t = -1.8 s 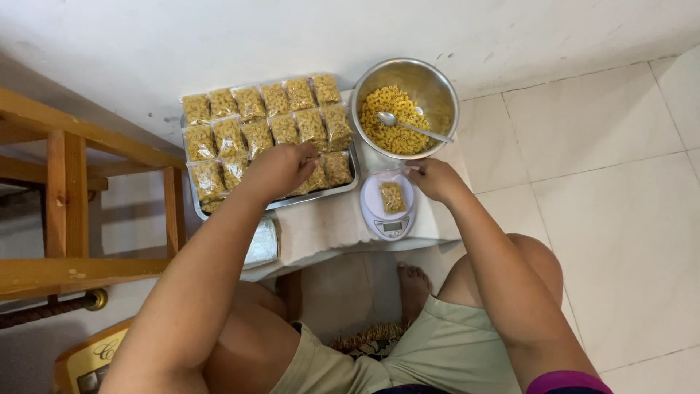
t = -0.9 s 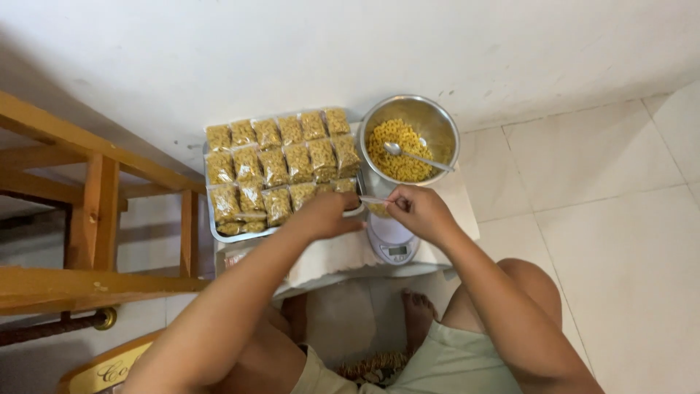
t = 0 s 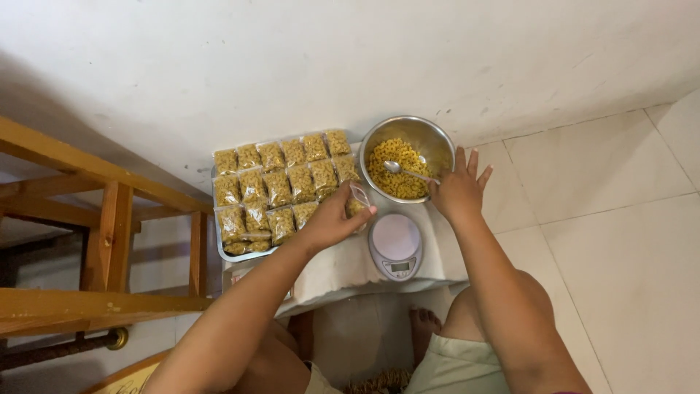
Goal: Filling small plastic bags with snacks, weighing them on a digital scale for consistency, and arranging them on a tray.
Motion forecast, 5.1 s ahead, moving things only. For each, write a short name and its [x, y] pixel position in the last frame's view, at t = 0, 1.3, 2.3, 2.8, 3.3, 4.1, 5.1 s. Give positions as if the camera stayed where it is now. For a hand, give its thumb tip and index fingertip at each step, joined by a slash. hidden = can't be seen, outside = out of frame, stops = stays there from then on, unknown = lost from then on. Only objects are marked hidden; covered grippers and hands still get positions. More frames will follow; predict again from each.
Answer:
small zip bag of yellow snacks: [357, 202] [354, 203] [355, 205] [357, 205] [355, 204] [351, 192] [384, 221]
metal spoon: [413, 174] [396, 187] [396, 186] [398, 187] [397, 185] [419, 155] [415, 184]
left hand: [378, 214]/[364, 193] [371, 217]/[353, 199] [371, 218]/[357, 201] [375, 220]/[360, 202] [373, 216]/[360, 197] [354, 192]/[354, 188] [380, 205]/[383, 202]
right hand: [431, 184]/[440, 177] [412, 177]/[405, 182] [412, 173]/[405, 177] [416, 171]/[407, 176] [411, 174]/[404, 178] [426, 164]/[423, 157] [392, 207]/[390, 202]

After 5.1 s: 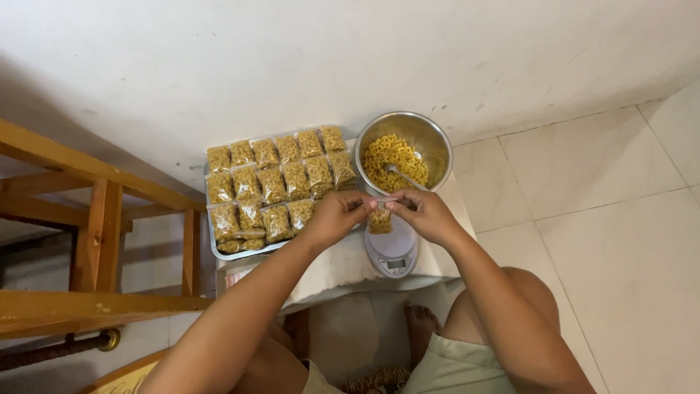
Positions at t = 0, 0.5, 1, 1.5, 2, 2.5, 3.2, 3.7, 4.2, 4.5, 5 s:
small zip bag of yellow snacks: [380, 218] [391, 242] [393, 233] [393, 233] [393, 233] [393, 233] [387, 238] [355, 194] [346, 184] [352, 185] [347, 181]
left hand: [375, 202]/[378, 199] [366, 223]/[365, 220] [334, 218]/[335, 215] [331, 217]/[330, 214] [331, 217]/[331, 215] [330, 216]/[329, 214] [348, 233]/[350, 219] [347, 186]/[352, 177] [349, 178]/[347, 166] [347, 175]/[348, 168] [341, 172]/[348, 167]
right hand: [388, 203]/[385, 199] [392, 227]/[389, 223] [395, 220]/[397, 211] [411, 211]/[415, 204] [409, 211]/[414, 207] [404, 210]/[407, 205] [391, 225]/[390, 221] [367, 181]/[367, 172] [351, 178]/[352, 159] stops

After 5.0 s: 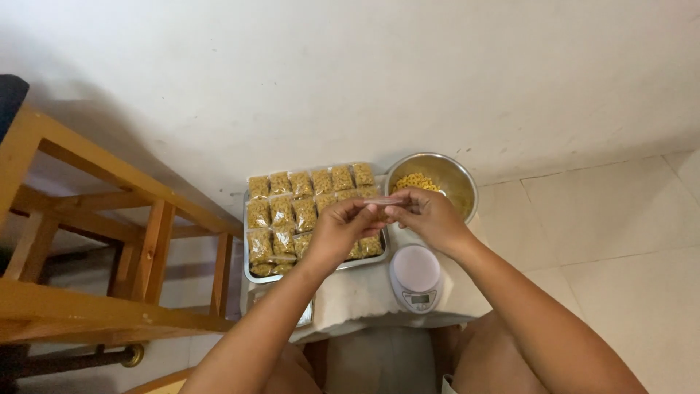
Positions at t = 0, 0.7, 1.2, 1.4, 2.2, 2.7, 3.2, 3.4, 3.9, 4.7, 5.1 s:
left hand: [376, 206]/[382, 202] [374, 200]/[382, 197] [384, 210]/[388, 208] [382, 210]/[388, 206] [395, 222]/[386, 226] [380, 211]/[380, 213] [389, 230]/[379, 227] [390, 232]/[380, 221] [386, 218]/[378, 218] [377, 216]/[381, 216] [365, 208]/[373, 207]
right hand: [388, 210]/[386, 199] [397, 202]/[392, 199] [389, 210]/[385, 203] [388, 209]/[385, 204] [392, 225]/[393, 198] [389, 234]/[392, 203] [384, 239]/[387, 201] [382, 236]/[385, 202] [383, 237]/[386, 210] [389, 226]/[390, 204] [387, 229]/[390, 188]

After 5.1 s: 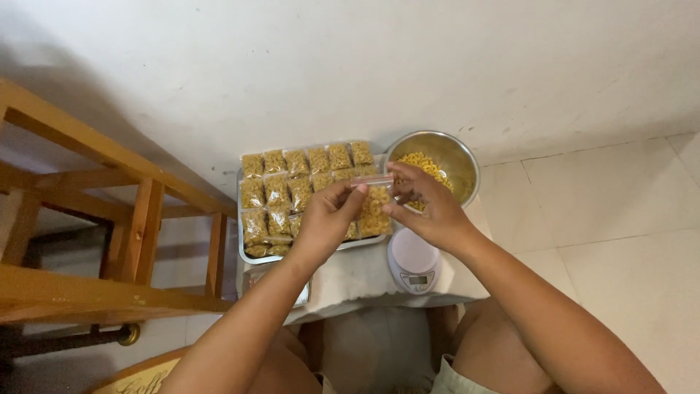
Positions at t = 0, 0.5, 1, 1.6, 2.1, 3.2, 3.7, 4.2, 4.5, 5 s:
small zip bag of yellow snacks: [375, 199] [371, 203] [372, 203] [375, 226] [352, 223] [344, 220] [348, 221] [348, 219] [367, 224] [367, 224]
left hand: [363, 188]/[371, 187] [375, 202]/[371, 186] [359, 183]/[364, 185] [299, 173]/[295, 161] [291, 177]/[286, 159] [294, 178]/[291, 161] [295, 178]/[292, 161] [299, 182]/[295, 165] [300, 209]/[301, 201] [279, 281]/[274, 275]
right hand: [386, 210]/[390, 166] [388, 195]/[383, 184] [385, 203]/[381, 177] [379, 226]/[373, 206] [351, 225]/[346, 210] [335, 233]/[330, 223] [343, 229]/[338, 215] [343, 233]/[340, 226] [367, 219]/[360, 211] [458, 193]/[457, 180]

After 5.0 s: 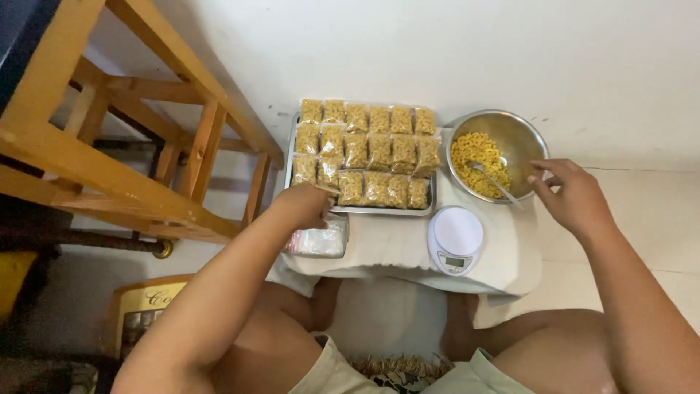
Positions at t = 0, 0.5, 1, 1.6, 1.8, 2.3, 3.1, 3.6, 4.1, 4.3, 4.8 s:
empty clear zip bag: [320, 235] [320, 235] [319, 231] [384, 198] [428, 190] [464, 167] [464, 173] [469, 181] [467, 192] [466, 195] [467, 181]
left hand: [322, 228]/[317, 222] [302, 237]/[310, 236] [289, 225]/[304, 222] [377, 188]/[383, 172] [427, 175]/[425, 164] [464, 174]/[461, 148] [459, 183]/[468, 152] [468, 204]/[485, 155] [466, 220]/[478, 171] [466, 224]/[479, 174] [473, 203]/[468, 168]
right hand: [532, 179]/[531, 166] [532, 180]/[531, 166] [533, 178]/[532, 165] [470, 194]/[468, 170] [422, 226]/[431, 191] [456, 194]/[466, 182] [469, 182]/[468, 176] [476, 184]/[474, 178] [478, 185]/[478, 188] [476, 189]/[476, 192] [497, 181]/[482, 174]

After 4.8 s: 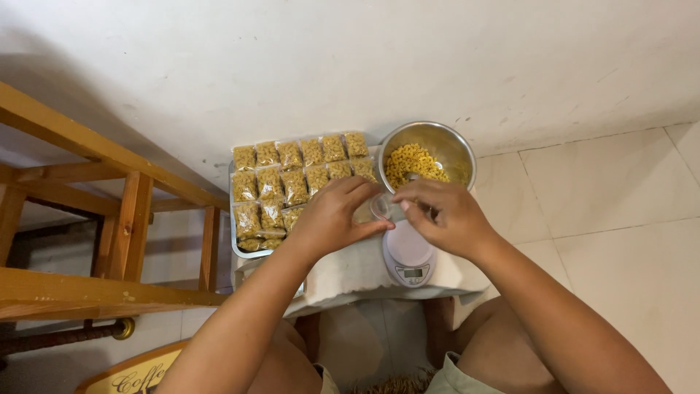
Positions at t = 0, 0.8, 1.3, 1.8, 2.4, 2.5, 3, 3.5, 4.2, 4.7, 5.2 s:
empty clear zip bag: [382, 208] [376, 208] [379, 209] [396, 224] [405, 260] [405, 259] [382, 211] [385, 205] [386, 212] [383, 210] [374, 205]
left hand: [393, 226]/[382, 194] [381, 234]/[376, 178] [384, 224]/[387, 193] [389, 220]/[382, 195] [370, 239]/[374, 218] [368, 241]/[372, 222] [384, 240]/[372, 198] [393, 229]/[385, 184] [387, 234]/[389, 192] [394, 236]/[388, 184] [387, 219]/[381, 188]
right hand: [406, 202]/[393, 199] [407, 220]/[393, 209] [392, 228]/[381, 212] [398, 201]/[391, 190] [427, 263]/[422, 236] [424, 261]/[419, 247] [397, 215]/[402, 214] [386, 226]/[404, 218] [396, 228]/[394, 219] [390, 228]/[390, 215] [418, 194]/[415, 175]

